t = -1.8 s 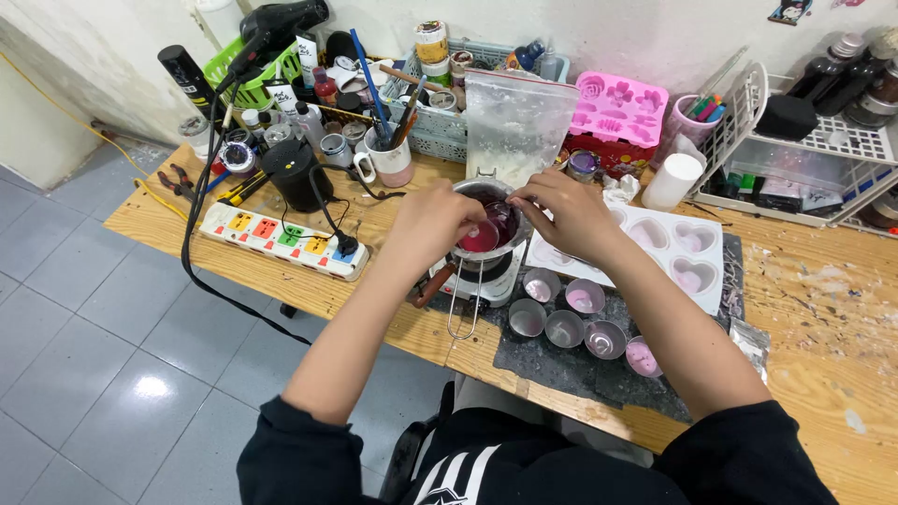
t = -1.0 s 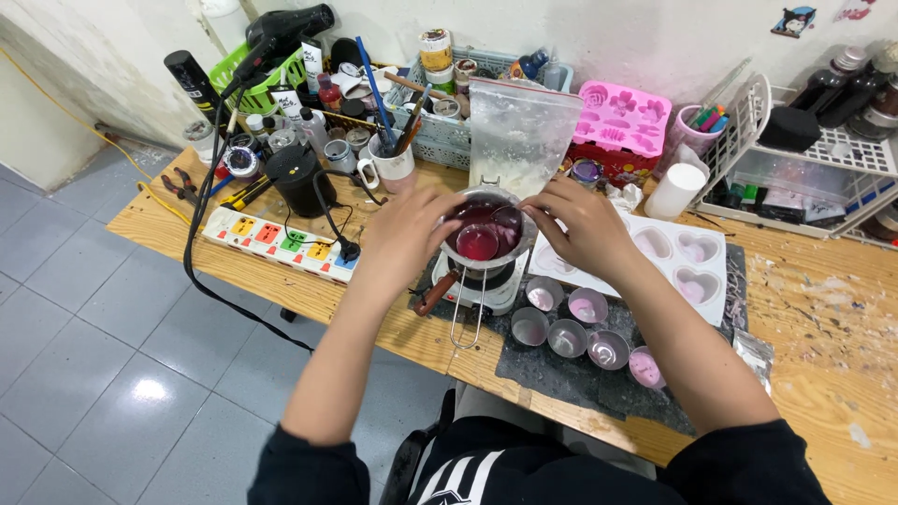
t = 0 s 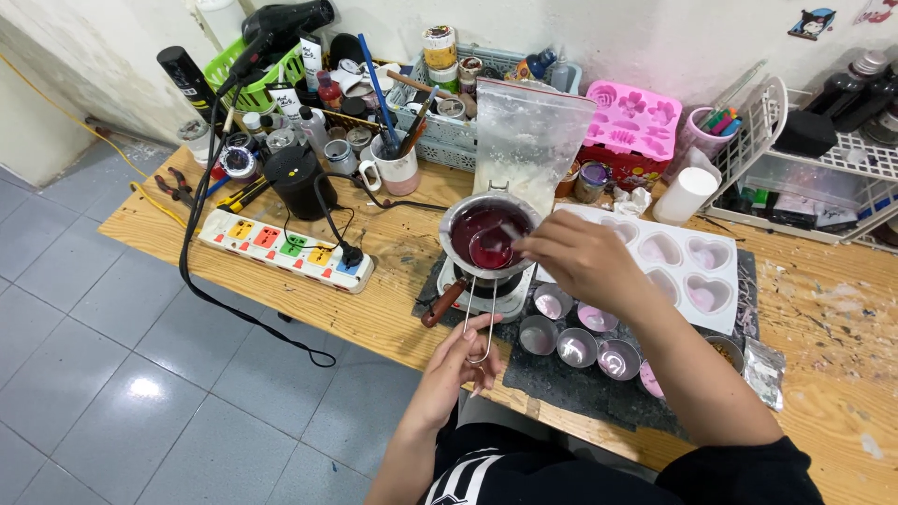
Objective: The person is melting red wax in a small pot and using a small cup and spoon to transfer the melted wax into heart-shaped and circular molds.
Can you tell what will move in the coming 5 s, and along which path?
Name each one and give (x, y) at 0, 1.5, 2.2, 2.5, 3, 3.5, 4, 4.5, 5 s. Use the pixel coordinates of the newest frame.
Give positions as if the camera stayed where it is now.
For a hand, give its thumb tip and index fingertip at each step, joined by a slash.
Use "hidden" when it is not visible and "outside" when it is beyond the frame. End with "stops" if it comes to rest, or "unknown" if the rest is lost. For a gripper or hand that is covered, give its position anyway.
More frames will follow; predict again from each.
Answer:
metal spoon: (511, 236) (519, 231) (524, 226) (512, 238) (531, 235) (535, 220) (523, 231) (505, 234) (506, 248)
right hand: (533, 257)/(520, 246) (539, 251)/(532, 240) (557, 209)/(550, 213) (530, 255)/(524, 245) (568, 207)/(556, 215) (579, 200)/(566, 206) (540, 248)/(537, 239) (514, 262)/(510, 249) (522, 275)/(523, 268)

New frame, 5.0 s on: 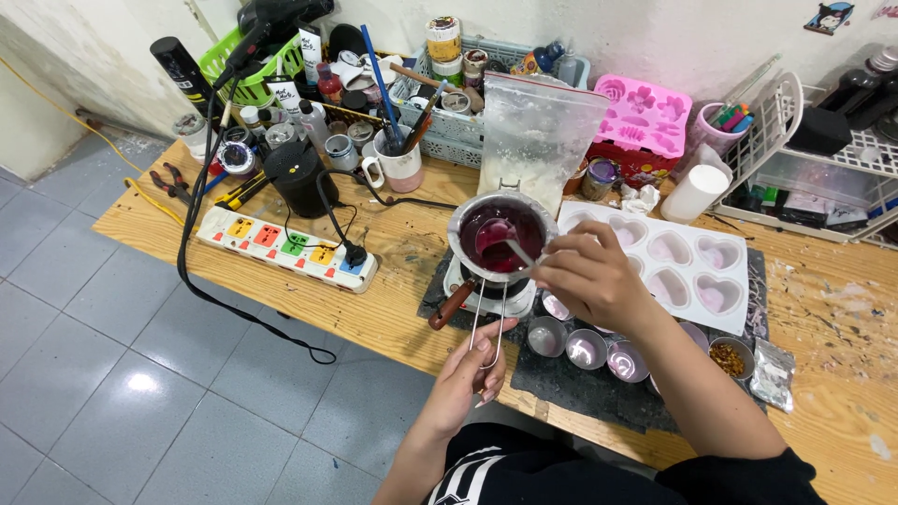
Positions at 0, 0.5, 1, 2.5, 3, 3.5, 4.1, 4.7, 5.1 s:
metal spoon: (518, 251) (520, 237) (544, 229) (560, 220) stops
metal tweezers: (586, 264) (586, 264) (586, 264) (653, 191) (586, 208) (524, 224) (558, 240) (576, 247) (578, 248)
small metal cup: (497, 238) (500, 244) (503, 248) (495, 249) (495, 249) (492, 247) (516, 245) (532, 241) (536, 239)
left hand: (485, 337)/(514, 320) (485, 338)/(514, 321) (485, 338)/(514, 322) (509, 314)/(542, 308) (514, 314)/(545, 306) (518, 314)/(547, 306) (512, 314)/(543, 307) stops
right hand: (534, 280)/(536, 273) (530, 264)/(526, 252) (583, 200)/(567, 209) (672, 218)/(664, 208) (533, 234)/(558, 216) (532, 229)/(544, 225) (577, 258)/(578, 248) (591, 262)/(593, 255) (593, 261)/(596, 256)

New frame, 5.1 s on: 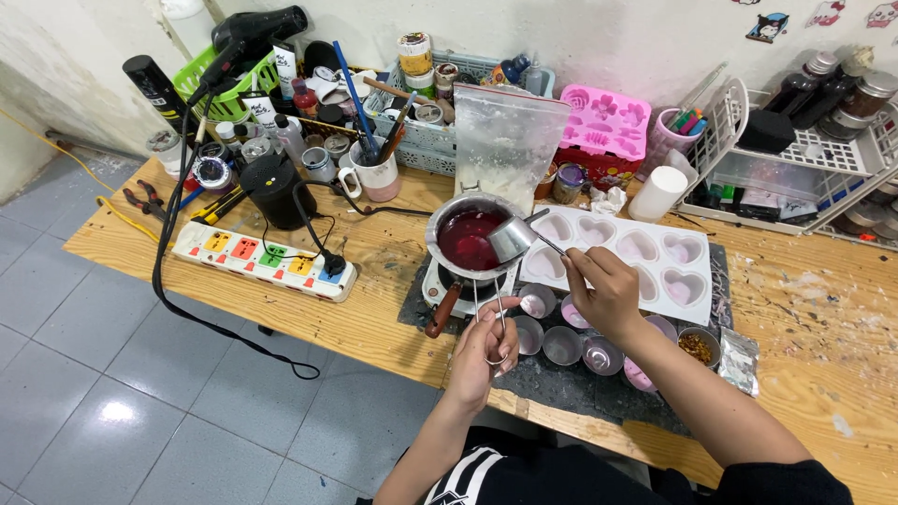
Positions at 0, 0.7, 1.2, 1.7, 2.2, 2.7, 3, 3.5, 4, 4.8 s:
metal tweezers: (551, 247) (553, 248) (554, 249) (555, 250) (555, 251) (556, 251) (556, 252) (557, 253) (541, 221) (657, 216)
small metal cup: (511, 240) (512, 240) (515, 242) (516, 243) (515, 245) (516, 245) (517, 245) (517, 245) (500, 226) (619, 223)
right hand: (566, 258)/(568, 253) (566, 259)/(569, 255) (568, 263)/(571, 257) (569, 263)/(572, 259) (569, 265)/(569, 259) (570, 264)/(570, 259) (569, 265)/(570, 260) (570, 264)/(570, 260) (552, 235)/(561, 234) (672, 222)/(679, 224)

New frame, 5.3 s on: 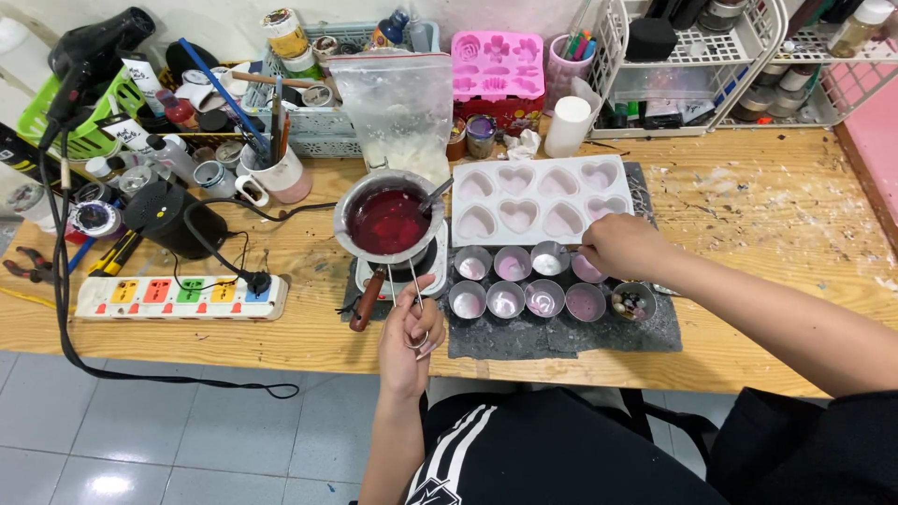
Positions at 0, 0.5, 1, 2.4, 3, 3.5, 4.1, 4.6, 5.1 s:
metal tweezers: (575, 250) (569, 241) (547, 248) (469, 167) (500, 170) (543, 233) (402, 211) (395, 213) (412, 187)
small metal cup with pink wax: (512, 264) (512, 264) (512, 264) (422, 181) (454, 181) (514, 266) stops
right hand: (585, 253)/(599, 255) (569, 251)/(579, 246) (554, 257)/(557, 257) (483, 174)/(485, 172) (516, 177)/(516, 175) (552, 239)/(561, 233) (404, 220)/(406, 211) (397, 218)/(400, 213) (426, 183)/(429, 178)

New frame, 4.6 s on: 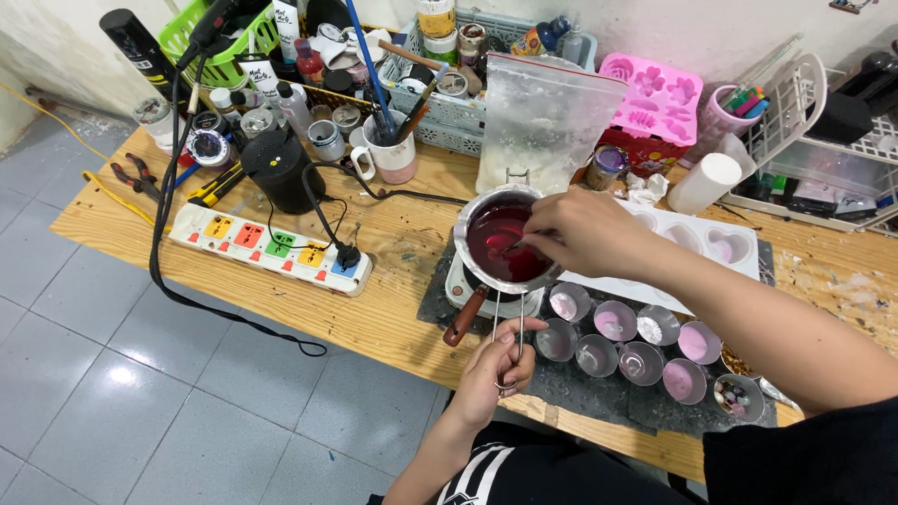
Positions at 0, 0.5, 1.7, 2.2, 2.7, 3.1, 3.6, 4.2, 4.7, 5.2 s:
metal tweezers: (530, 238) (571, 224) outside (853, 346) (695, 329) (656, 305) (702, 302) (601, 251) (720, 276) (674, 323)
small metal cup with pink wax: (615, 321) (615, 321) (615, 321) (615, 321) (615, 321) (619, 322) (638, 299) (534, 248) (524, 246) (524, 246)
right hand: (532, 245)/(535, 239) (583, 221)/(584, 215) (890, 358)/(890, 352) (832, 351)/(836, 352) (673, 331)/(675, 321) (647, 312)/(651, 307) (711, 311)/(710, 304) (590, 250)/(594, 246) (716, 290)/(725, 273) (674, 337)/(677, 321)

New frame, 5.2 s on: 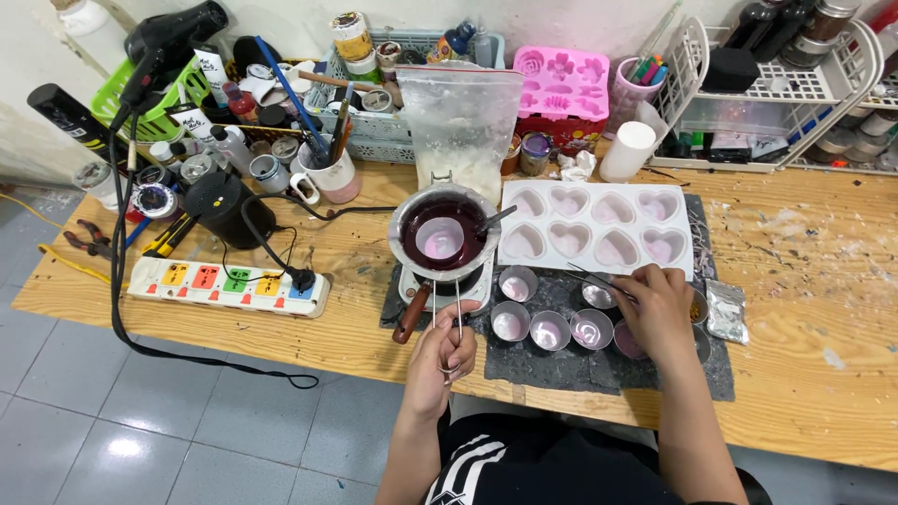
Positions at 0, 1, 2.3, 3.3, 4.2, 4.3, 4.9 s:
metal spoon: (495, 219) (479, 209) (472, 228) (460, 221) (457, 237) (467, 238) (459, 226)
metal tweezers: (600, 282) (619, 302) stops
right hand: (614, 296)/(614, 281) (503, 207)/(496, 205) (492, 233)/(486, 226) (478, 240)/(472, 229) (485, 252)/(472, 241) (493, 249)/(483, 241) (474, 247)/(469, 236)

